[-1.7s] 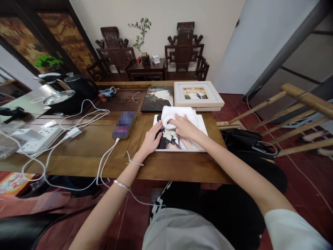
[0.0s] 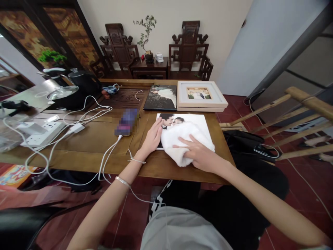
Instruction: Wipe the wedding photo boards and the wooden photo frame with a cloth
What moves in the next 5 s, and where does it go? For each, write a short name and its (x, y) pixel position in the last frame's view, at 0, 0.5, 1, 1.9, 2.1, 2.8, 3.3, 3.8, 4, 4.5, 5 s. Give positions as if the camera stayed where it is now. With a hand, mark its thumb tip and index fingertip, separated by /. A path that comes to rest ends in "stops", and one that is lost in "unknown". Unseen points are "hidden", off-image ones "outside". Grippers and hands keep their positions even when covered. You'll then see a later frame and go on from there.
white fluffy cloth: (186, 142) (192, 120) (181, 116) (203, 134) (200, 118) (206, 151) (199, 115) (206, 157) (198, 140) (188, 115) (190, 152)
right hand: (196, 156)/(177, 159) (192, 130)/(179, 126) (183, 124)/(172, 122) (212, 149)/(196, 146) (205, 129)/(190, 126) (216, 170)/(197, 167) (203, 124)/(190, 121) (218, 177)/(198, 176) (207, 157)/(187, 153) (188, 124)/(177, 122) (197, 170)/(176, 166)

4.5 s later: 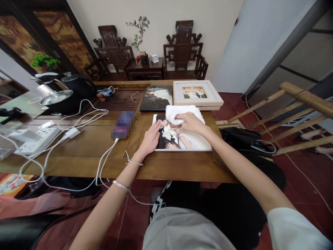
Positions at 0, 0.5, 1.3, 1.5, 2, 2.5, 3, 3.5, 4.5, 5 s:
white fluffy cloth: (184, 115) (188, 152) (180, 129) (184, 150) (184, 121) (180, 145) (188, 121) (173, 116) (199, 129) (195, 118)
left hand: (159, 132)/(163, 122) (159, 132)/(164, 122) (159, 132)/(163, 122) (159, 132)/(163, 122) (159, 131)/(163, 122) (155, 126)/(157, 117) (161, 132)/(164, 123) stops
right hand: (184, 124)/(173, 123) (195, 170)/(175, 167) (182, 142)/(168, 138) (188, 168)/(171, 166) (184, 133)/(172, 128) (186, 159)/(170, 163) (188, 131)/(176, 128) (174, 123)/(163, 122) (208, 141)/(191, 139) (202, 124)/(189, 123)

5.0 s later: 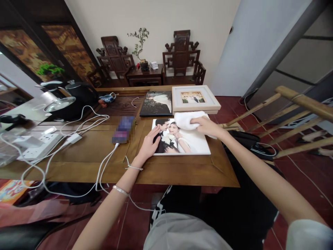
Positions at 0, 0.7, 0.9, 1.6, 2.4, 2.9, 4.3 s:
white fluffy cloth: (193, 122) (191, 134) (184, 122) (189, 158) (177, 118) (185, 153) (195, 129)
right hand: (200, 128)/(188, 127) (200, 146)/(185, 146) (189, 129)/(178, 130) (200, 177)/(176, 173) (178, 125)/(168, 124) (194, 172)/(172, 168) (201, 141)/(186, 140)

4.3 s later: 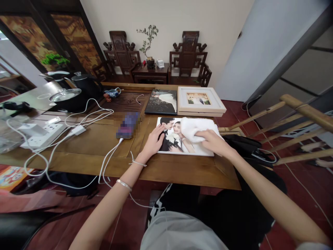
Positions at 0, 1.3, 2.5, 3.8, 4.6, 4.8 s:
white fluffy cloth: (200, 130) (209, 156) (205, 156) (193, 154) (184, 129) (190, 149)
right hand: (205, 142)/(190, 140) (220, 177)/(200, 174) (217, 177)/(194, 173) (203, 172)/(179, 168) (186, 143)/(171, 139) (198, 168)/(178, 165)

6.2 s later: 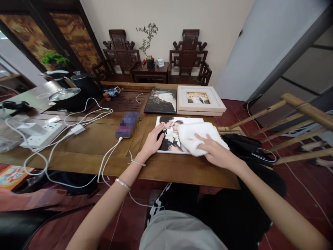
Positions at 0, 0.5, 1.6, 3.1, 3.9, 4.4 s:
white fluffy cloth: (201, 138) (177, 119) (205, 154) (189, 123) (192, 157) (185, 123)
right hand: (210, 154)/(192, 151) (177, 129)/(166, 126) (218, 173)/(201, 173) (192, 132)/(180, 132) (200, 176)/(178, 172) (185, 134)/(173, 133)

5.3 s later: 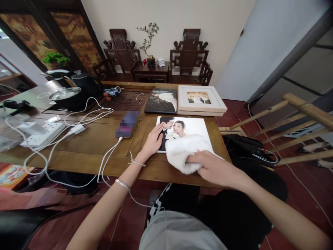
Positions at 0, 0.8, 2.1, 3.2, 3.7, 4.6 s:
white fluffy cloth: (191, 152) (180, 141) (204, 128) (203, 127) (206, 150) (208, 149)
right hand: (203, 168)/(180, 167) (183, 155)/(168, 157) (210, 139)/(196, 134) (206, 141)/(193, 136) (217, 169)/(200, 170) (215, 167)/(200, 167)

